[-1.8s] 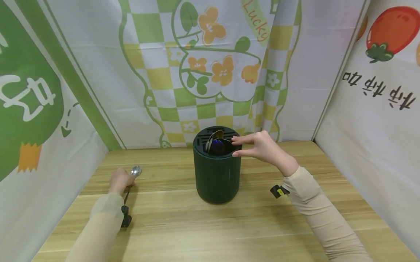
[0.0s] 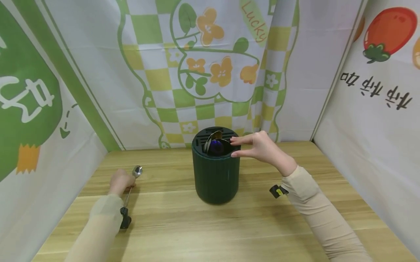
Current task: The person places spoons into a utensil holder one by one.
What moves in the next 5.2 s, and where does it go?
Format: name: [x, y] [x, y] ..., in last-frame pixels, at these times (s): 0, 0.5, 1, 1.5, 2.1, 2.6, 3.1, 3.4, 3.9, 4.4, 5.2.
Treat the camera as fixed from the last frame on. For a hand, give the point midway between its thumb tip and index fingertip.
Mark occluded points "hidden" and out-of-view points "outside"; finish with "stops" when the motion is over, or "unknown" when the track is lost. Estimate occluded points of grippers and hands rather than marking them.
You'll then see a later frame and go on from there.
silver metal spoon: [131, 186] [132, 185] [134, 180] [139, 175] [146, 168] [153, 164] [159, 160] [163, 156] [170, 149] [174, 142] [181, 130]
left hand: [129, 184] [129, 183] [130, 180] [135, 173] [143, 165] [148, 161] [154, 158] [158, 154] [165, 148] [170, 142] [176, 130]

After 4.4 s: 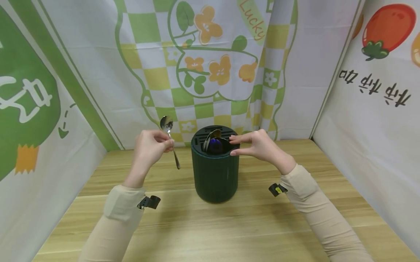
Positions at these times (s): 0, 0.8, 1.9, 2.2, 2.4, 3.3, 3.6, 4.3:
silver metal spoon: [172, 141] [178, 130] [190, 120] [191, 120] [195, 123] [199, 128] [199, 128] hidden
left hand: [169, 141] [174, 130] [186, 119] [188, 120] [190, 121] [195, 126] [196, 127] unknown

